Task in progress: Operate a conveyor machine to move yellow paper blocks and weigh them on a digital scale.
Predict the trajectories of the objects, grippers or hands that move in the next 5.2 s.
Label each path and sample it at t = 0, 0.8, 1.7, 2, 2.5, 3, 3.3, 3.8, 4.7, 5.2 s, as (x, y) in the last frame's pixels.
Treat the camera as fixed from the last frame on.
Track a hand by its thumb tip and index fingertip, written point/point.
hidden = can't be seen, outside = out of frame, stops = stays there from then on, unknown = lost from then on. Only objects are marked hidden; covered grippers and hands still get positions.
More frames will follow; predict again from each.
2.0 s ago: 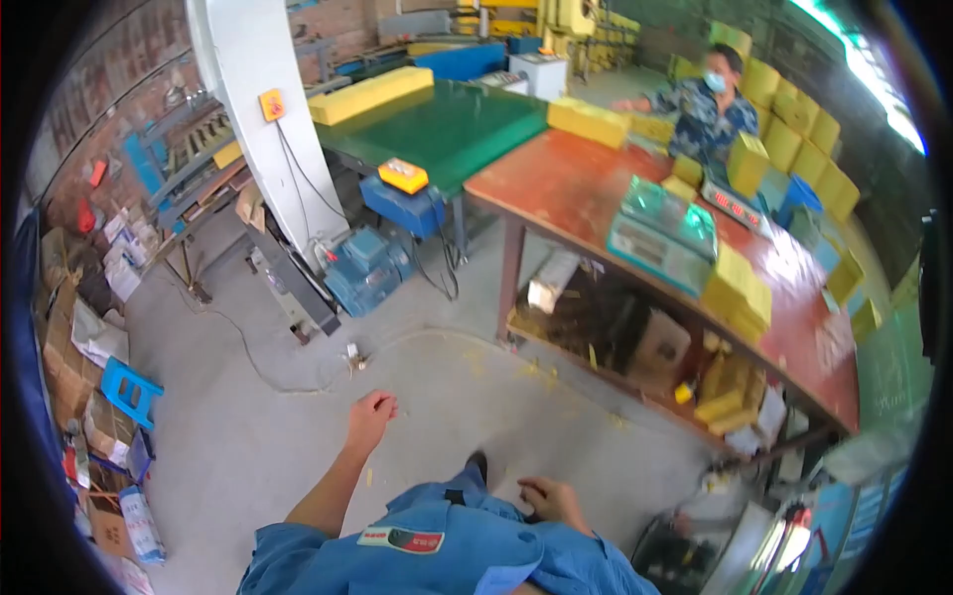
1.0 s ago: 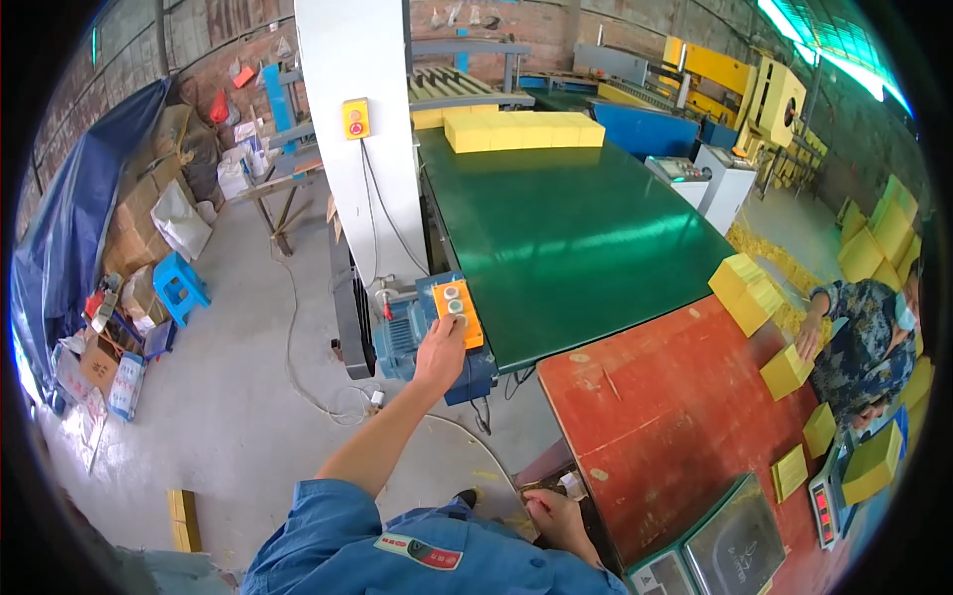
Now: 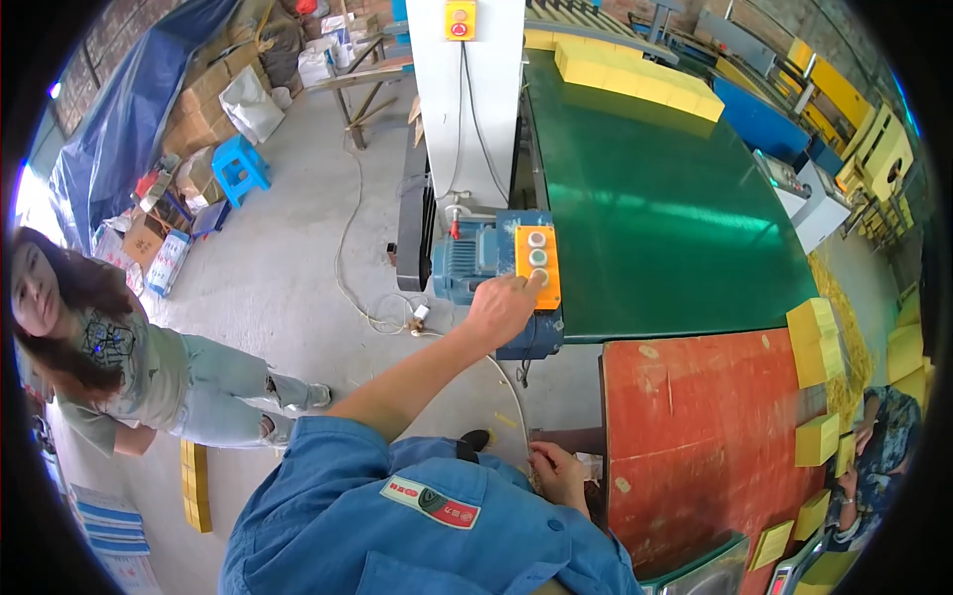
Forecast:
left hand: (529, 297)/(532, 286) (519, 358)/(524, 309) (525, 298)/(538, 277) (524, 298)/(536, 281) (528, 299)/(539, 278) (527, 304)/(538, 277) (527, 309)/(538, 281) (524, 307)/(537, 280) stops
right hand: (533, 457)/(533, 446) (525, 336)/(528, 286) (522, 478)/(526, 464) (518, 481)/(521, 468) (527, 445)/(528, 430) (541, 317)/(551, 285) (537, 323)/(550, 287) (535, 319)/(549, 283) (531, 312)/(546, 280) (517, 360)/(531, 329)

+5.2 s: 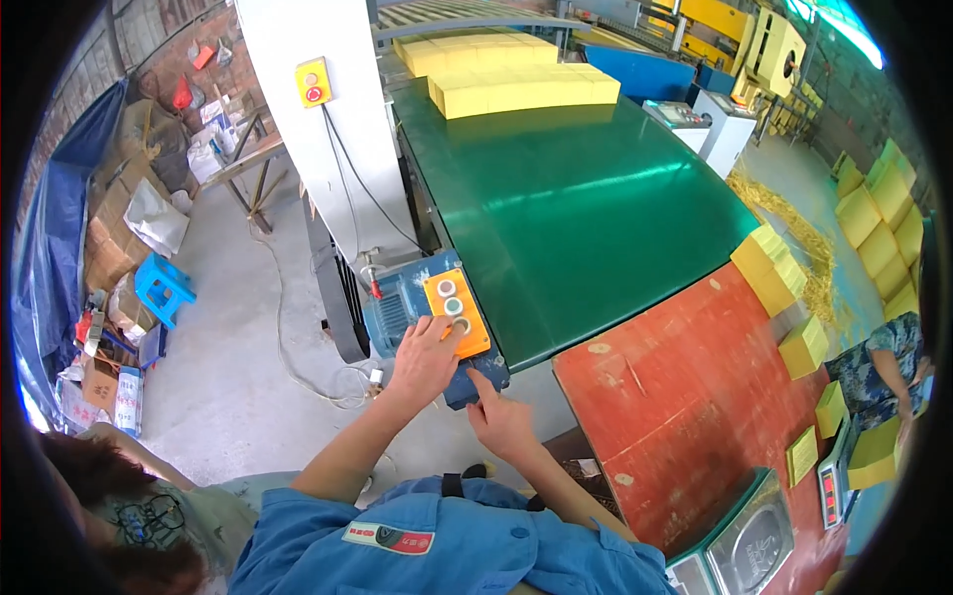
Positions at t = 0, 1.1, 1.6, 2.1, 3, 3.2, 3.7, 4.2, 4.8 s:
right hand: (471, 407)/(473, 374) (476, 426)/(471, 409) (482, 430)/(480, 415) (490, 438)/(488, 424) (500, 443)/(497, 429) (496, 444)/(493, 432) (509, 442)/(512, 416) (510, 422)/(522, 387) (462, 381)/(481, 347)

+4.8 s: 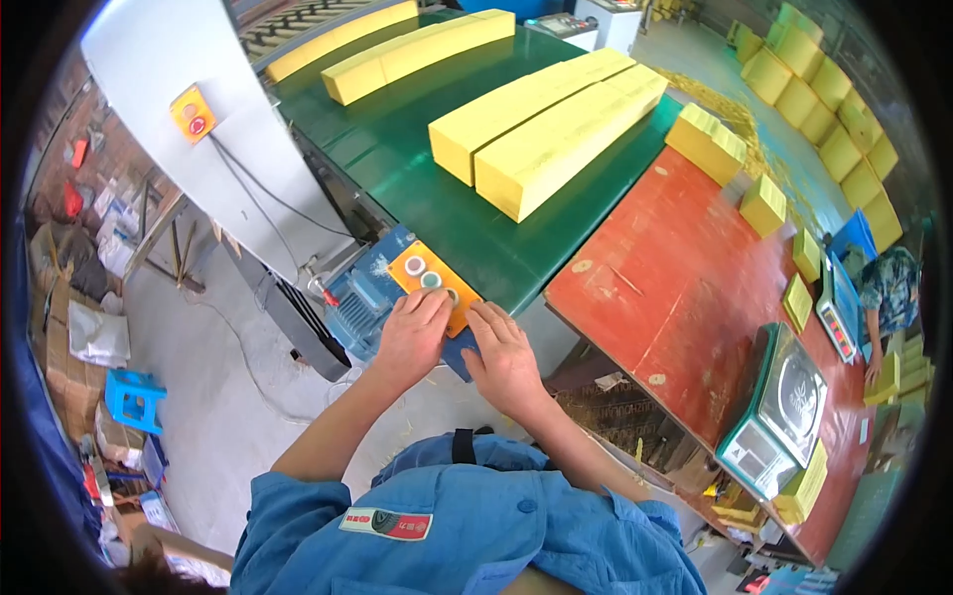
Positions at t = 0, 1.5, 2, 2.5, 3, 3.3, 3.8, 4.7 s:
yellow embossed paper block: (518, 178) (518, 178) (518, 178) (618, 199) (632, 200) (662, 233) (682, 292) (727, 392)
left hand: (442, 328)/(450, 303) (591, 396)/(619, 373) (609, 279)/(607, 243) (566, 202)/(554, 177) (582, 235)/(566, 204) (603, 273)/(584, 236) (631, 315)/(611, 281) (686, 404)/(694, 357)
right hand: (470, 353)/(474, 311) (573, 428)/(588, 409) (625, 336)/(641, 302) (608, 236)/(615, 217) (627, 239)/(622, 226) (653, 279)/(646, 266) (659, 343)/(657, 326) (674, 436)/(662, 422)

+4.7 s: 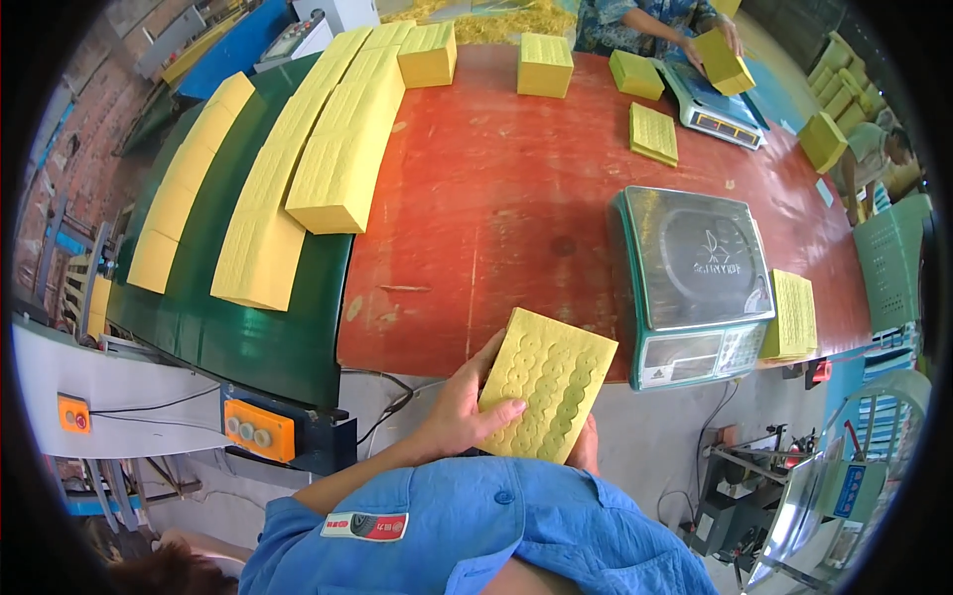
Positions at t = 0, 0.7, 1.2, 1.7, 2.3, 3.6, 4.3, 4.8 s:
yellow embossed paper block: (545, 387) (724, 298) (773, 255) (729, 237) (724, 245) stops
yellow embossed paper block: (332, 198) (332, 198) (332, 198) (332, 198) (332, 198) (332, 198) (354, 183) (383, 204)
left hand: (522, 403)/(512, 333) (746, 325)/(716, 228) (748, 281)/(748, 237) (694, 270)/(695, 261) (700, 327)/(693, 296) (361, 262)/(332, 224) (335, 175)/(336, 182) (370, 201)/(363, 198)
right hand: (572, 398)/(553, 387) (764, 310)/(739, 292) (819, 275)/(804, 255) (766, 286)/(780, 242) (720, 306)/(735, 263) (428, 231)/(417, 180) (364, 167)/(388, 148) (404, 186)/(414, 173)

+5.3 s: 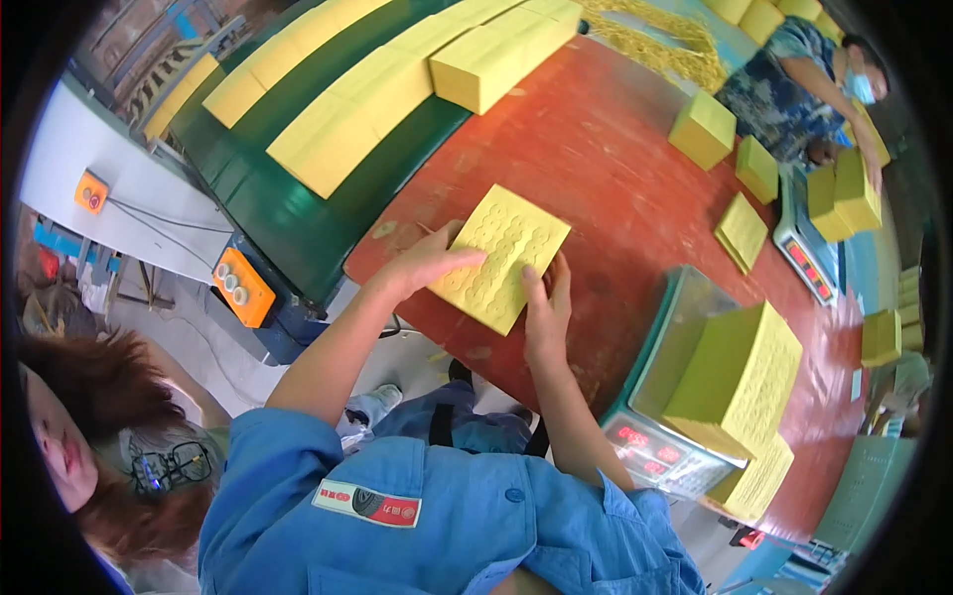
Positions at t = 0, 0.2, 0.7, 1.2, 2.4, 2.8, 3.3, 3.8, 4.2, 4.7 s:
yellow embossed paper block: (736, 379) (736, 379) (736, 379) (736, 379) (736, 379) (736, 379) (736, 379) (718, 406) (726, 417) (726, 417)
yellow embossed paper block: (500, 257) (510, 326) (515, 373) (507, 377) (824, 402) (820, 406) (801, 390) (816, 378) (805, 415) (805, 415)
left hand: (480, 260)/(473, 235) (488, 325)/(485, 288) (481, 371)/(479, 344) (447, 376)/(466, 365) (810, 369)/(776, 356) (800, 374)/(764, 353) (733, 356)/(737, 323) (754, 351)/(757, 316) (740, 384)/(743, 340) (754, 408)/(750, 345)
right hand: (525, 269)/(548, 251) (534, 346)/(561, 318) (533, 440)/(538, 419) (531, 431)/(522, 411) (792, 425)/(779, 390) (782, 428)/(774, 395) (786, 411)/(783, 371) (797, 396)/(784, 354) (786, 433)/(780, 382) (778, 432)/(774, 387)

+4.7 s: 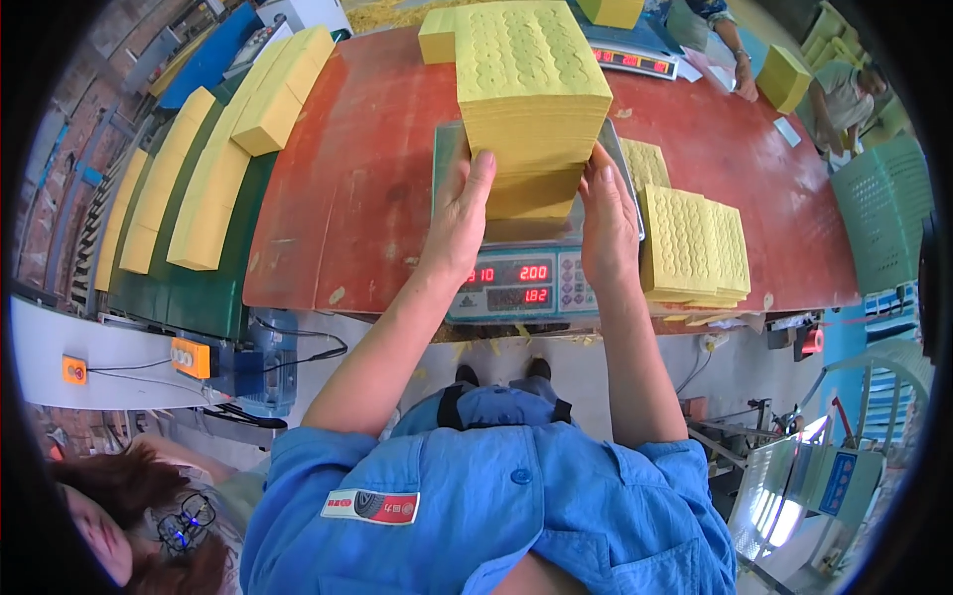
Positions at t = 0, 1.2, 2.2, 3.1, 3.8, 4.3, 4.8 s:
yellow embossed paper block: (530, 196) (530, 196) (530, 196) (530, 196) (530, 196) (531, 202) (544, 266)
yellow embossed paper block: (530, 80) (530, 80) (530, 80) (530, 80) (530, 80) (526, 85) (556, 137)
left hand: (489, 151)/(483, 122) (504, 318)/(511, 302) (515, 345)/(524, 330) (517, 339)/(524, 328) (465, 238)/(472, 217) (454, 91)/(487, 98) (485, 153)/(507, 139)
right hand: (608, 166)/(586, 143) (624, 325)/(615, 298) (575, 347)/(572, 321) (607, 329)/(605, 306) (585, 231)/(588, 195) (596, 135)/(571, 127) (605, 208)/(585, 196)

